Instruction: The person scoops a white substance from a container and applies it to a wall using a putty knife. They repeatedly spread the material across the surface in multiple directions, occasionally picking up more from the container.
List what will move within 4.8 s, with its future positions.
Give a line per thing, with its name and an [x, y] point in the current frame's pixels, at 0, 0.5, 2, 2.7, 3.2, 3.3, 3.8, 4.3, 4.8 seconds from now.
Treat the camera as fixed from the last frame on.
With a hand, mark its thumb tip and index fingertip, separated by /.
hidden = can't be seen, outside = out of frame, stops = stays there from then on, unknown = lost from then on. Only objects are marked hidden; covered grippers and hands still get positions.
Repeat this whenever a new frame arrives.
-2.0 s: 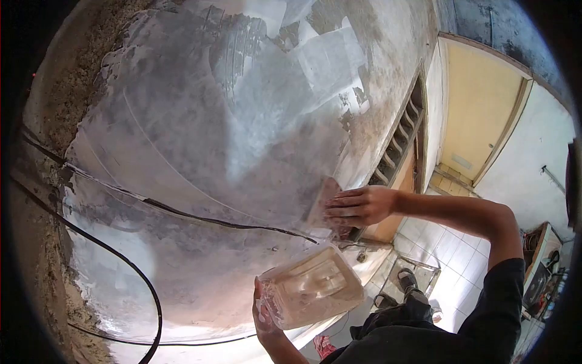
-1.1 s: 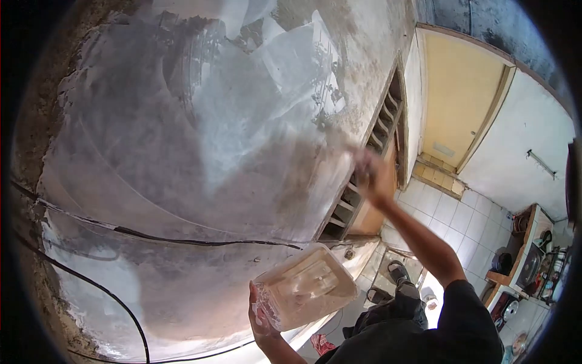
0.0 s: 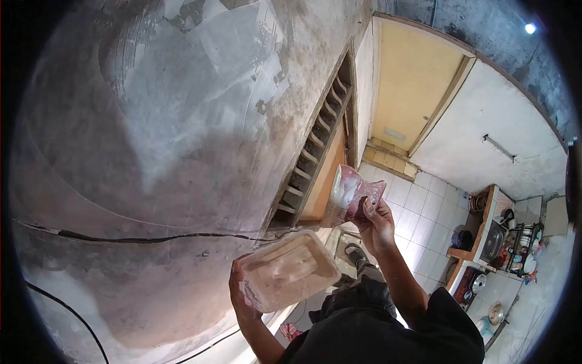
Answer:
red putty knife: [353, 196] [346, 221] [346, 237] [315, 279] [309, 286] [308, 285] [315, 283] [318, 229] [283, 109]
rectangular plastic putty container: [289, 271] [313, 277] [301, 291] [304, 266] [306, 269] [303, 267] [306, 268] [316, 269] [296, 270]
left hand: [232, 271]/[247, 258] [261, 267]/[269, 258] [246, 279]/[265, 272] [265, 263]/[277, 255] [275, 273]/[277, 261] [265, 267]/[275, 258] [267, 263]/[278, 260] [271, 264]/[283, 257] [246, 271]/[260, 262]
right hand: [368, 202]/[360, 195] [366, 223]/[351, 217] [364, 241]/[348, 241] [335, 275]/[321, 270] [324, 280]/[315, 275] [323, 281]/[317, 277] [327, 278]/[317, 273] [332, 216]/[322, 217] [276, 138]/[279, 112]

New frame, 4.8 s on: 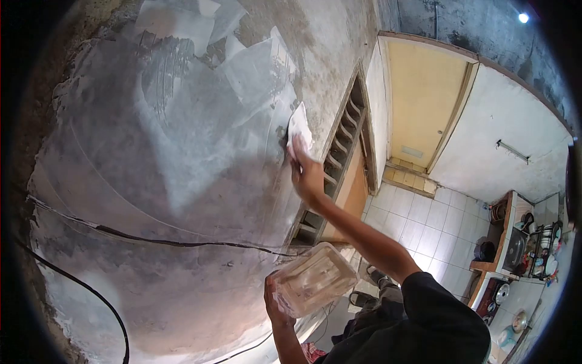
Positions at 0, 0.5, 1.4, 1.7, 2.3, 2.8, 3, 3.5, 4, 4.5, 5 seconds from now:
red putty knife: [299, 133] [329, 143] [277, 180] [329, 144] [342, 133] [322, 176] [333, 123] [312, 194] [333, 159] [327, 164] [339, 141]
rectangular plastic putty container: [315, 279] [306, 283] [300, 287] [304, 290] [306, 287] [309, 289] [310, 292] [314, 289] [315, 291] [321, 285] [318, 278]
left hand: [268, 280]/[281, 272] [261, 285]/[271, 275] [253, 282]/[267, 273] [256, 285]/[269, 277] [260, 284]/[272, 276] [261, 287]/[274, 277] [266, 290]/[278, 281] [267, 281]/[281, 274] [270, 284]/[284, 277] [278, 278]/[290, 271] [274, 271]/[287, 263]
right hand: [294, 159]/[296, 136] [340, 142]/[334, 139] [289, 204]/[283, 183] [330, 150]/[327, 145] [343, 152]/[340, 140] [329, 191]/[325, 176] [340, 141]/[342, 127] [321, 208]/[317, 198] [338, 155]/[331, 155] [334, 164]/[326, 163] [347, 146]/[340, 139]

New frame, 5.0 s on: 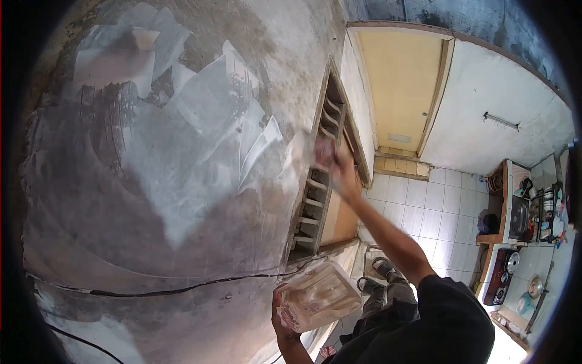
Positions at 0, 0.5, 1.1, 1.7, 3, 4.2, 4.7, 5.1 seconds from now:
red putty knife: [318, 151] [277, 201] [282, 161] [302, 134] [280, 237] [235, 175] [257, 131] [304, 90]
rectangular plastic putty container: [319, 296] [314, 298] [318, 302] [324, 306] [317, 311] [319, 314] [285, 284] [282, 278]
left hand: [273, 296]/[285, 285] [264, 301]/[277, 291] [269, 302]/[281, 291] [273, 302]/[287, 290] [265, 309]/[280, 297] [266, 309]/[282, 298] [241, 300]/[251, 285] [236, 302]/[245, 283]
right hand: [327, 155]/[318, 149] [298, 218]/[289, 205] [294, 191]/[287, 173] [310, 166]/[309, 150] [291, 246]/[282, 233] [260, 200]/[248, 185] [266, 159]/[263, 133] [315, 100]/[310, 98]

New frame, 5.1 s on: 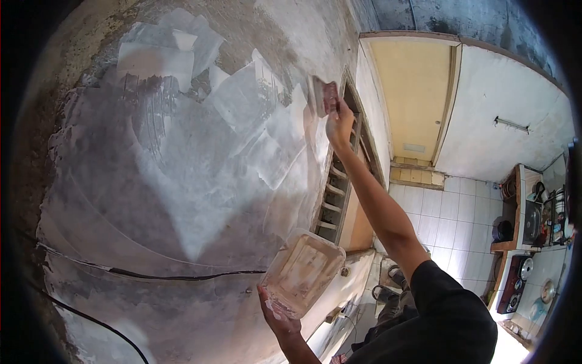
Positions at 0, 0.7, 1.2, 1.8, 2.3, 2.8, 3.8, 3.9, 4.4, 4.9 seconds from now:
red putty knife: [325, 96] [290, 83] [322, 81] [289, 48] [208, 117] [182, 111] [274, 87] [258, 143] [282, 151] [296, 147]
rectangular plastic putty container: [303, 273] [310, 259] [313, 257] [314, 261] [316, 259] [319, 261] [311, 267] [311, 267] [313, 276] [328, 287]
left hand: [256, 295]/[266, 279] [271, 285]/[278, 267] [276, 279]/[278, 265] [276, 283]/[280, 270] [274, 281]/[280, 267] [280, 279]/[284, 265] [276, 288]/[279, 274] [276, 290]/[279, 277] [276, 299]/[280, 287] [285, 304]/[292, 290]
right hand: [334, 105]/[330, 103] [299, 113]/[292, 102] [333, 87]/[327, 83] [297, 61]/[294, 61] [240, 154]/[211, 127] [224, 133]/[201, 110] [280, 116]/[275, 93] [278, 175]/[260, 153] [291, 173]/[278, 157] [298, 173]/[291, 153]

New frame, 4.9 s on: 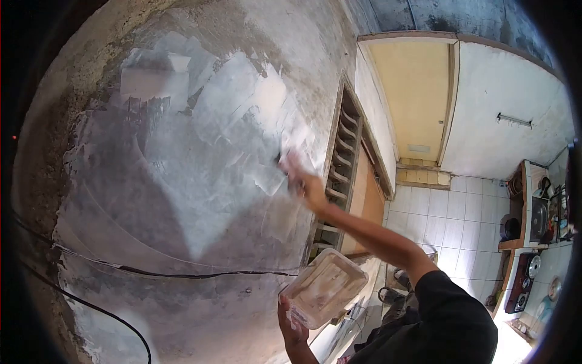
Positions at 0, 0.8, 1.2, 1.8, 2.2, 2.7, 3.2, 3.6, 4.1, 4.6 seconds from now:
red putty knife: [291, 155] [265, 205] [253, 134] [227, 113] [269, 60] [265, 62] [183, 112] [144, 155] [137, 162] [231, 129]
rectangular plastic putty container: [325, 288] [320, 292] [314, 293] [314, 295] [317, 284] [318, 279] [316, 278] [310, 284] [311, 290] [315, 293]
left hand: [282, 303]/[290, 290] [273, 300]/[287, 287] [265, 305]/[278, 292] [267, 306]/[281, 293] [269, 294]/[283, 282] [268, 290]/[283, 277] [272, 288]/[287, 278] [267, 298]/[279, 287] [269, 305]/[280, 292] [268, 308]/[278, 295]
right hand: [294, 179]/[286, 160] [296, 219]/[279, 205] [261, 163]/[251, 138] [234, 138]/[230, 122] [278, 78]/[272, 69] [284, 83]/[270, 79] [220, 155]/[199, 125] [167, 185]/[144, 181] [163, 195]/[143, 186] [240, 159]/[230, 145]

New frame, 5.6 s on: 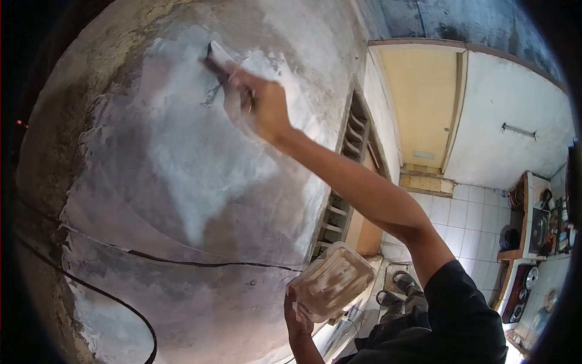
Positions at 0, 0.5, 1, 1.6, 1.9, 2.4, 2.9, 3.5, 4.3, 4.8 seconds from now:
red putty knife: [223, 61] [223, 61] [275, 102] [302, 88] [244, 119] [230, 80] [236, 60] [284, 81] [180, 138] [202, 115]
rectangular plastic putty container: [331, 282] [323, 286] [319, 289] [317, 297] [313, 301] [312, 298] [321, 286] [312, 298] stops
left hand: [288, 290]/[301, 280] [280, 297]/[291, 286] [276, 301]/[286, 291] [276, 309]/[281, 297] [272, 312]/[278, 301] [270, 309]/[277, 298] [279, 295]/[284, 284] [275, 311]/[277, 300] [273, 313]/[281, 301] [271, 315]/[280, 303]
right hand: [236, 92]/[228, 80] [255, 94]/[236, 78] [294, 134]/[284, 120] [314, 103]/[312, 102] [256, 146]/[245, 137] [235, 110]/[226, 96] [255, 81]/[244, 68] [298, 109]/[289, 105] [210, 168]/[185, 163] [218, 151]/[208, 137]

